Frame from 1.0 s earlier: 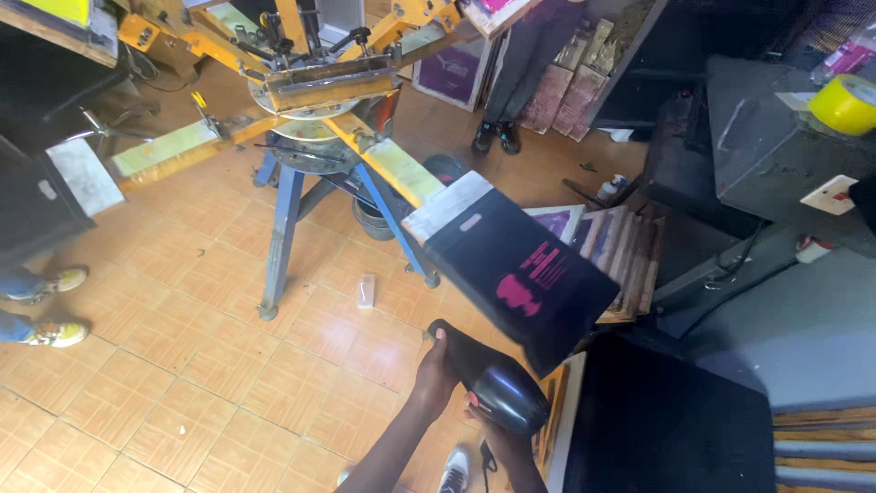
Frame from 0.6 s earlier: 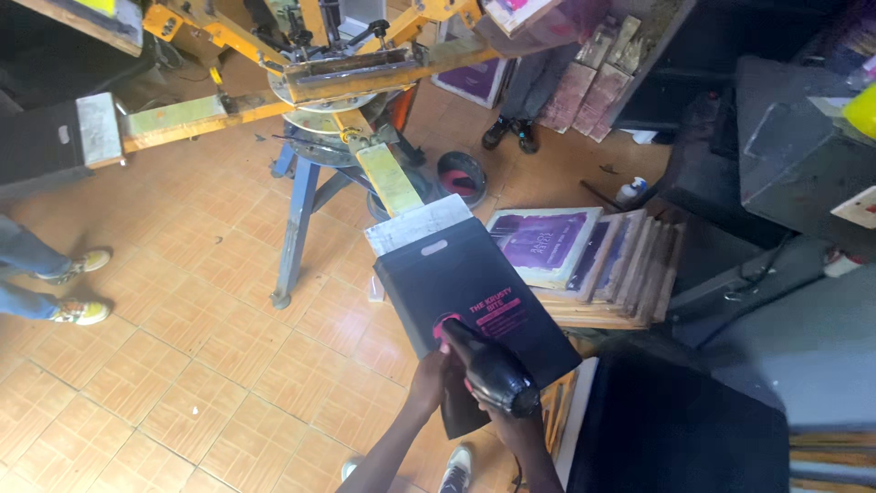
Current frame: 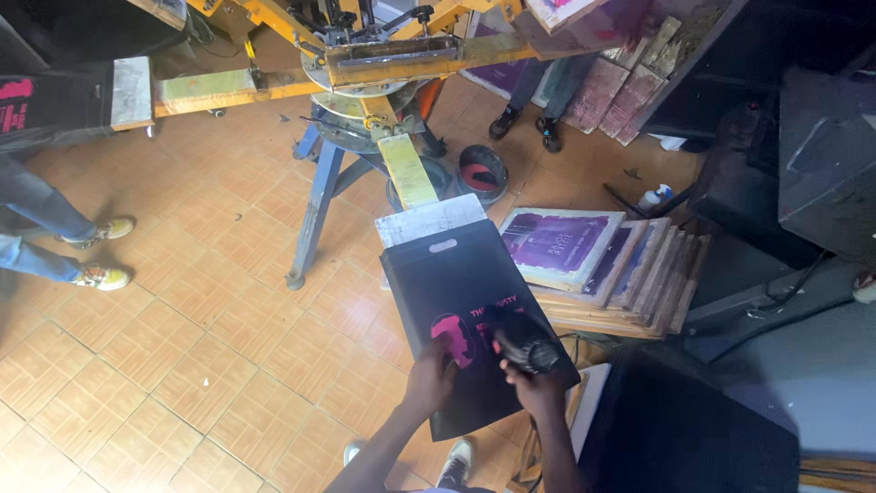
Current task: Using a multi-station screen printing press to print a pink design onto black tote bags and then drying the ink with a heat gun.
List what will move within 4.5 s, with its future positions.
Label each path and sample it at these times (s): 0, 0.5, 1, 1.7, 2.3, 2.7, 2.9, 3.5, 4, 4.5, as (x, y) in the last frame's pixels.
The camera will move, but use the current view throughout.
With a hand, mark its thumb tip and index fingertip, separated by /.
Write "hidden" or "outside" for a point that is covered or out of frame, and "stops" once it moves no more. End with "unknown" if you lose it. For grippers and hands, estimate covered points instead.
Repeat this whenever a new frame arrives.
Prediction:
black heat gun: (520, 340) (525, 323) (538, 323) (542, 335) (556, 344) (499, 352) (493, 372) (522, 351) (539, 321) (577, 324)
black tote bag with pink print: (465, 322) (467, 320) (466, 322) (469, 322) (474, 325) (475, 323) (477, 321) (477, 317) (490, 313) (518, 300)
left hand: (453, 362)/(449, 335) (457, 355)/(445, 320) (477, 353)/(451, 313) (481, 358)/(445, 312) (438, 346)/(413, 326) (410, 350)/(404, 344) (404, 347)/(398, 340) (427, 348)/(421, 337) (438, 349)/(446, 331) (480, 349)/(483, 331)
right hand: (505, 361)/(521, 341) (510, 348)/(515, 344) (525, 352)/(535, 350) (530, 360)/(540, 350) (546, 373)/(557, 360) (496, 384)/(508, 358) (492, 400)/(492, 366) (515, 380)/(522, 349) (530, 349)/(544, 337) (559, 347)/(570, 347)

